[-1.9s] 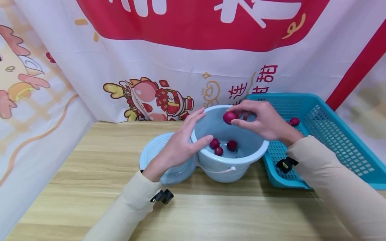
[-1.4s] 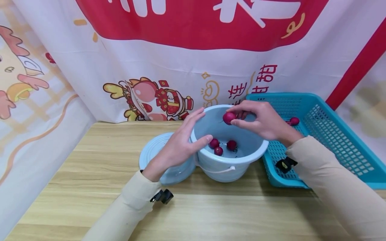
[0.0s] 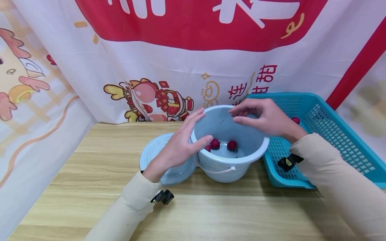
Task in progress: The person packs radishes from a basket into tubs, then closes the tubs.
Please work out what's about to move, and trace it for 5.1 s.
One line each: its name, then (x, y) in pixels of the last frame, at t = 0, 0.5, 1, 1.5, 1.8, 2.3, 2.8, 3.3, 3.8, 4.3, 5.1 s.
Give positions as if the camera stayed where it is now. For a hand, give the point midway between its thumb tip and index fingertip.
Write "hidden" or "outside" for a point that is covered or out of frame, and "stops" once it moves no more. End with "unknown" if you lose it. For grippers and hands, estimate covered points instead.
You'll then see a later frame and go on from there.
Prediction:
red radish: hidden (286, 125) (286, 125) (286, 125) (286, 125) (286, 125) (286, 125) (281, 129) (281, 125) (279, 118) (271, 103)
right hand: (229, 116) (257, 101) (281, 98) (288, 101) (287, 106) (290, 117) (283, 120) (278, 126) (277, 123) (273, 116) (268, 101)

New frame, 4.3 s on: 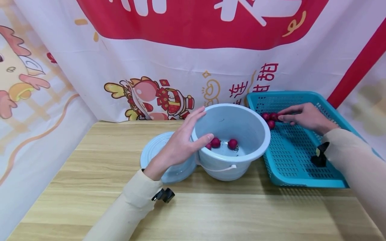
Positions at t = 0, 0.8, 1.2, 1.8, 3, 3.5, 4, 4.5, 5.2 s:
red radish: (280, 117) (272, 102) (263, 100) (239, 109) (230, 112) (229, 112) hidden hidden hidden
right hand: (274, 115) (269, 100) (260, 98) (235, 107) (227, 112) (227, 112) (228, 112) (240, 104) (265, 89)

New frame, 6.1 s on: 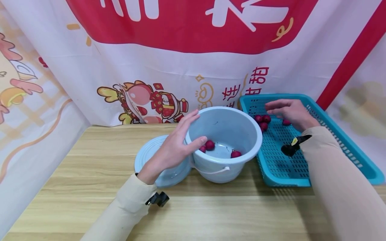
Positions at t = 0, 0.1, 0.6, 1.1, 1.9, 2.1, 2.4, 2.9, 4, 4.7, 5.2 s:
red radish: (264, 126) (264, 126) (264, 126) (264, 126) (264, 117) (264, 112) (262, 106) (259, 97) (241, 100) (226, 114) (225, 120)
right hand: (262, 107) (263, 110) (262, 119) (260, 124) (260, 115) (259, 109) (258, 103) (257, 94) (238, 99) (224, 112) (222, 119)

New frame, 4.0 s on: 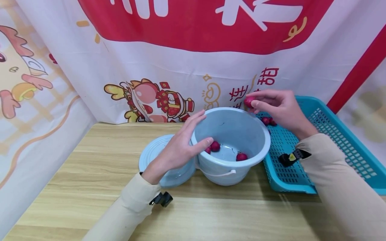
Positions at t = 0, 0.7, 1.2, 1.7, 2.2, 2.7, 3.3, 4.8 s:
red radish: (250, 101) (234, 116) (233, 122) (232, 127) (232, 128) (232, 129) hidden hidden
right hand: (246, 100) (231, 113) (229, 121) (228, 126) (228, 128) (228, 128) (229, 127) (265, 96)

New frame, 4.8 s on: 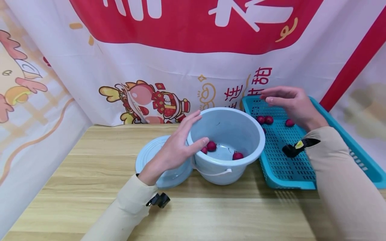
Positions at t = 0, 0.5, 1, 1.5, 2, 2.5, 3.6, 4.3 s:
red radish: (264, 131) (264, 131) (264, 131) hidden hidden hidden (267, 113) (266, 100)
right hand: (259, 96) (265, 96) (267, 102) (265, 111) (261, 122) (259, 128) (262, 110) (261, 96)

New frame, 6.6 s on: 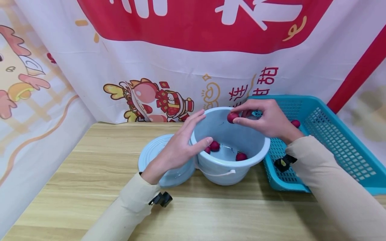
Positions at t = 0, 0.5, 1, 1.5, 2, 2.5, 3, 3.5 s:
red radish: (233, 117) (233, 121) (232, 122) (228, 147) stops
right hand: (230, 116) (229, 120) (229, 121) (230, 121) (232, 115) (259, 99) (278, 103) (284, 112)

